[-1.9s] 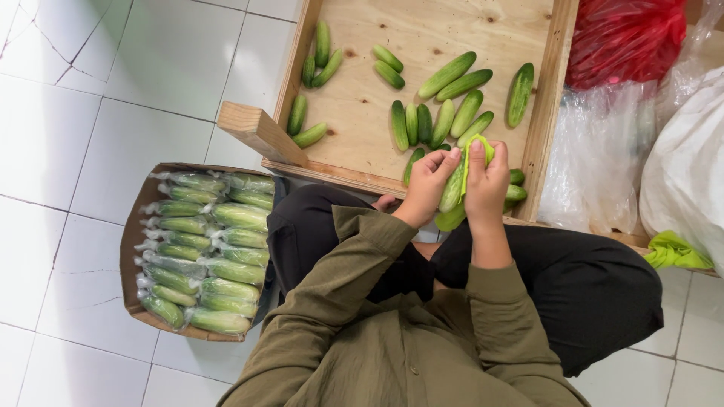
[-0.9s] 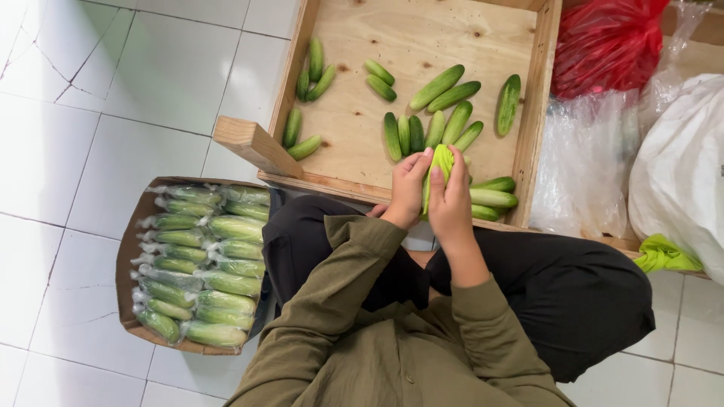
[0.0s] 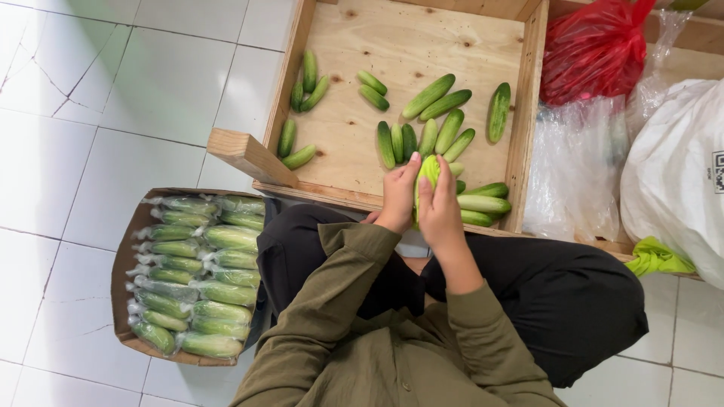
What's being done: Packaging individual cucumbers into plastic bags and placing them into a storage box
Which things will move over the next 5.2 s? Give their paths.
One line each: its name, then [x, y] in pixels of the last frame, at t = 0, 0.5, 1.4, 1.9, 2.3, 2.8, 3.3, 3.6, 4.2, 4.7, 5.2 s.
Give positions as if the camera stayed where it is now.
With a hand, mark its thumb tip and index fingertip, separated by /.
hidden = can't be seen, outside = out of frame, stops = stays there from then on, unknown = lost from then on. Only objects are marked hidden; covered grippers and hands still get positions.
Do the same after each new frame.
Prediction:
lime green cloth: [429, 179] [447, 196] [449, 191] [422, 183] [427, 182] [419, 182] [435, 186] [430, 186] [437, 178] [456, 185] [436, 178]
left hand: [418, 156]/[424, 176] [440, 166]/[442, 175] [435, 169]/[439, 182] [414, 161]/[421, 170] [413, 162]/[420, 169] [410, 163]/[418, 170] [424, 161]/[435, 164] [423, 165]/[430, 169] [429, 162]/[434, 156] [446, 169]/[454, 171] [419, 162]/[426, 155]
right hand: [425, 175]/[438, 154] [454, 154]/[452, 171] [443, 159]/[455, 170] [415, 185]/[436, 163] [428, 167]/[440, 154] [422, 184]/[430, 161] [440, 178]/[443, 172] [425, 187]/[438, 166] [438, 180]/[456, 156] [459, 159]/[469, 145] [435, 184]/[448, 161]

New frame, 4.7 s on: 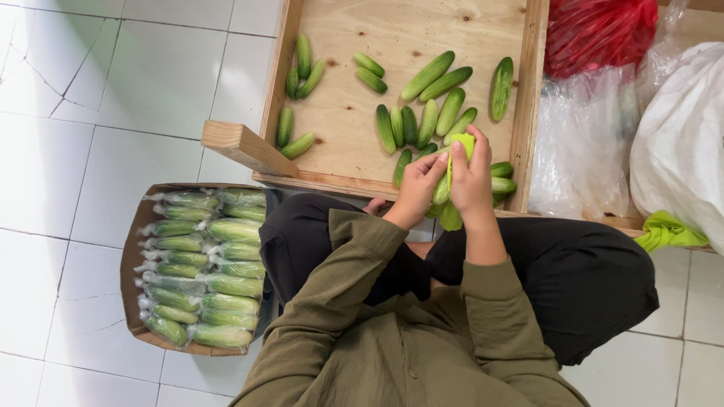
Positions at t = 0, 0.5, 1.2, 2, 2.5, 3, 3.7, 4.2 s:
lime green cloth: [457, 167] [435, 161] [460, 161] [464, 168] [447, 169] [440, 165] [434, 165] [448, 175]
left hand: [446, 152]/[455, 152] [419, 145]/[426, 137] [445, 145]/[454, 145] [462, 156]/[460, 150] [443, 149]/[451, 156] [430, 145]/[433, 138] [426, 153]/[432, 155] [448, 160]/[450, 169]
right hand: [459, 140]/[469, 125] [435, 167]/[448, 142] [466, 129]/[455, 144] [475, 132]/[463, 148] [448, 152]/[456, 132] [442, 170]/[457, 142] [430, 174]/[447, 147] [468, 149]/[456, 133]

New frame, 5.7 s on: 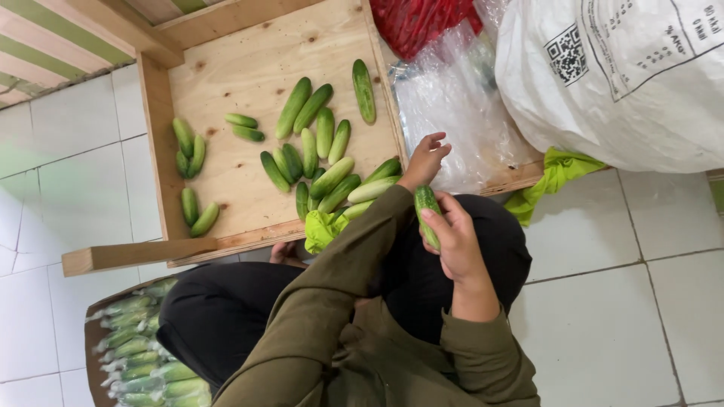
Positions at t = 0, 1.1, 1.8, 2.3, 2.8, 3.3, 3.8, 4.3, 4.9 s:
green cucumber: [428, 215] [430, 196] [433, 203] [346, 215] [324, 204] [312, 202] [321, 205] [288, 220] [312, 191]
clear plastic bag: hidden hidden [329, 179] [275, 264] [277, 226] [268, 216] [264, 220] [262, 228] [261, 231]
left hand: [451, 146]/[443, 135] [433, 156]/[434, 160] [325, 178]/[346, 180] [269, 278]/[285, 270] [285, 267]/[256, 215] [237, 215]/[245, 206] [267, 210]/[260, 205] [264, 218]/[259, 219] [266, 224]/[258, 217]
right hand: [425, 210]/[422, 196] [428, 186]/[420, 177] [408, 204]/[422, 184] [321, 221]/[332, 203] [300, 205]/[314, 186] [288, 204]/[300, 187] [324, 197]/[315, 179] [285, 236]/[309, 193] [311, 200]/[332, 165]

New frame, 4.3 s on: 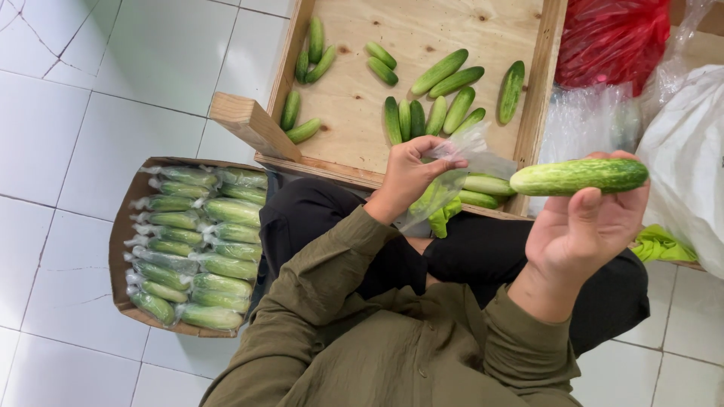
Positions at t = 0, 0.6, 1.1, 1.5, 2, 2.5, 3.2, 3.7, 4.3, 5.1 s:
green cucumber: [579, 176] [587, 160] [526, 160] [471, 168] [454, 172] [448, 176] [405, 157] [397, 158] [402, 160] [423, 167]
clear plastic bag: [450, 170] [453, 172] [456, 173] [459, 190] [459, 193] [473, 170] [400, 102] [366, 108] [375, 107] [405, 101]
left hand: [459, 161]/[453, 159] [462, 168]/[462, 158] [455, 168]/[463, 158] [470, 189]/[478, 161] [474, 182]/[478, 157] [476, 181]/[479, 164] [389, 100]/[408, 118] [361, 102]/[384, 107] [370, 111]/[389, 125] [433, 133]/[447, 140]
right hand: [590, 190]/[618, 161] [602, 168]/[625, 147] [514, 170]/[555, 148] [462, 177]/[487, 146] [475, 166]/[491, 176] [499, 147]/[516, 158] [453, 166]/[458, 162] [403, 192]/[409, 196] [401, 182]/[422, 170] [443, 183]/[444, 174]

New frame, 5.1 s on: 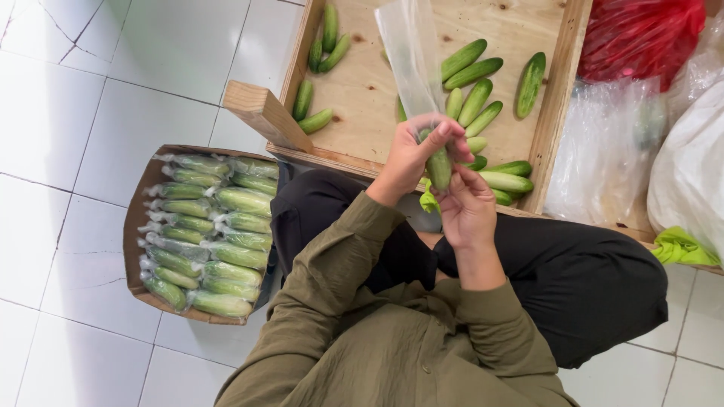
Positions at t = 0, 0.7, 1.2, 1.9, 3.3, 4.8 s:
green cucumber: [437, 159] [454, 171] [444, 188] [430, 213] [418, 207] [452, 220]
clear plastic bag: [421, 90] [497, 142] [497, 156] [483, 168] [478, 167] [467, 206]
left hand: [449, 124]/[463, 132] [483, 174]/[477, 181] [489, 179]/[468, 188] [484, 173]/[461, 195] [479, 177]/[457, 190] [493, 193]/[475, 191]
right hand: [456, 176]/[457, 167] [455, 175]/[478, 125] [496, 150]/[510, 144] [479, 176]/[471, 159] [536, 138]/[547, 107] [484, 164]/[483, 158]

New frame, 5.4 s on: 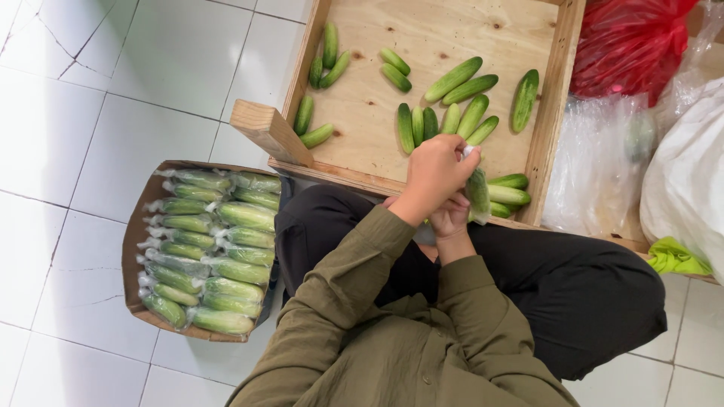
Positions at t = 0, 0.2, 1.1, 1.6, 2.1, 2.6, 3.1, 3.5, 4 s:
green cucumber: [477, 192] [471, 177] [456, 177] [460, 181] [464, 178] [458, 176] [444, 189] [440, 199] [444, 198]
clear plastic bag: [476, 185] [469, 172] [461, 161] [467, 170] [469, 168] [464, 167] [449, 179] [445, 193] [450, 190]
left hand: [481, 156]/[464, 156] [468, 142]/[457, 143] [469, 149]/[465, 145] [480, 160]/[480, 159] [480, 165]/[474, 159] [471, 166]/[469, 160] [463, 150]/[463, 146] [472, 164]/[476, 154] [475, 161]/[486, 143]
right hand: [451, 168]/[454, 166] [447, 167]/[451, 167] [466, 158]/[471, 157] [482, 160]/[490, 160] [499, 157]/[502, 149] [474, 158]/[476, 157] [470, 155]/[469, 156] [477, 157]/[478, 152] [506, 152]/[500, 145]

